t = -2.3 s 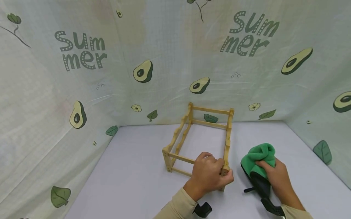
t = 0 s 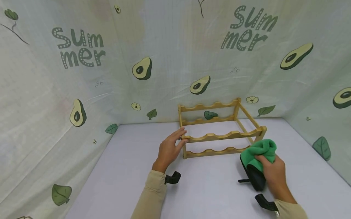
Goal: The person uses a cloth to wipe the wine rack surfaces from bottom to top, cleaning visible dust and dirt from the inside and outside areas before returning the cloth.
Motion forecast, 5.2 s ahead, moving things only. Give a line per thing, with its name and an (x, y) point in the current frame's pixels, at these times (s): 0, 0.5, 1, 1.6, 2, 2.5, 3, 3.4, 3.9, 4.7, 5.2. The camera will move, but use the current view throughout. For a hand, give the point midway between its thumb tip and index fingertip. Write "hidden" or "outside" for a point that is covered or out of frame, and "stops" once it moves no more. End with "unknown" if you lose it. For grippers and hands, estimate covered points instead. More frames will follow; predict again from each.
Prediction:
green and black cloth: (257, 158) (228, 160) (202, 160) (190, 157) (188, 156) (196, 154) (207, 155) (228, 153) (246, 150) (232, 150) (218, 154)
right hand: (261, 157) (232, 160) (205, 160) (194, 159) (192, 158) (202, 156) (215, 157) (235, 155) (253, 153) (240, 155) (225, 159)

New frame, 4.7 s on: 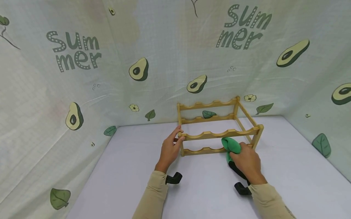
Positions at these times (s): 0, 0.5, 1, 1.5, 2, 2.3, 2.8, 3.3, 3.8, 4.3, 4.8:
green and black cloth: (231, 148) (217, 152) (194, 161) (184, 160) (204, 156) (221, 153) (240, 151) (250, 153) (262, 140) (265, 137) (256, 150)
right hand: (239, 153) (225, 158) (201, 163) (189, 162) (210, 157) (227, 155) (249, 154) (259, 153) (273, 139) (275, 135) (263, 150)

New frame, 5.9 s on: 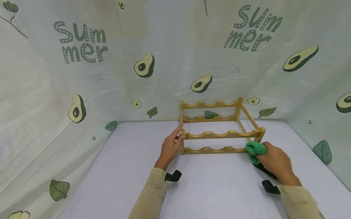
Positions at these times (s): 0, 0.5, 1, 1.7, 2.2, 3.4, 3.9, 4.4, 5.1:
green and black cloth: (255, 151) (267, 139) (257, 141) (231, 142) (210, 142) (207, 140) (227, 138) (234, 136) (252, 133)
right hand: (264, 154) (274, 139) (264, 140) (237, 141) (214, 141) (213, 139) (233, 137) (241, 135) (262, 135)

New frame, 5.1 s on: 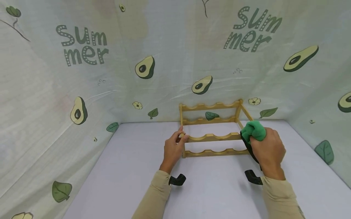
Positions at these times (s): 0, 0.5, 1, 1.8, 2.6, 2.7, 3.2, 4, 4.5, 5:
wooden wine rack: (221, 128) (221, 131) (221, 135) (221, 136) (220, 137) (219, 136) (220, 137) stops
green and black cloth: (252, 134) (253, 132) (250, 113) (235, 111) (226, 114) (224, 114) (209, 115) (186, 119) (184, 119) (188, 118)
left hand: (187, 136) (186, 139) (183, 141) (184, 144) stops
right hand: (262, 135) (262, 132) (254, 112) (241, 109) (233, 114) (231, 115) (214, 116) (189, 120) (187, 120) (193, 118)

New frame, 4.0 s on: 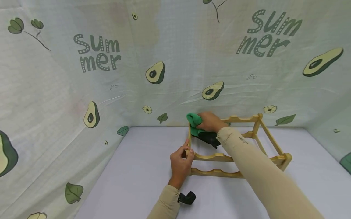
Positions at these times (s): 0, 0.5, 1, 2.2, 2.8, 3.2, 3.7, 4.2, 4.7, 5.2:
green and black cloth: (195, 125) (194, 125) (198, 123) (228, 121) (233, 121) (233, 122) (241, 120) (246, 120) (245, 125) (242, 134)
right hand: (199, 126) (197, 126) (203, 124) (236, 122) (242, 121) (240, 120) (251, 120) (257, 122) (256, 127) (251, 132)

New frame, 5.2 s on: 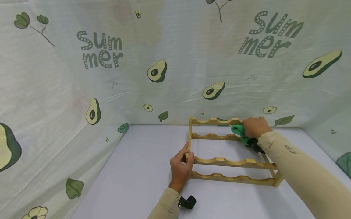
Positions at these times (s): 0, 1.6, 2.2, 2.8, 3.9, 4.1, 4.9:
green and black cloth: (242, 134) (229, 139) (215, 140) (202, 141) (206, 142) (214, 142) (236, 142)
right hand: (251, 131) (236, 139) (220, 141) (208, 143) (213, 141) (221, 140) (244, 140)

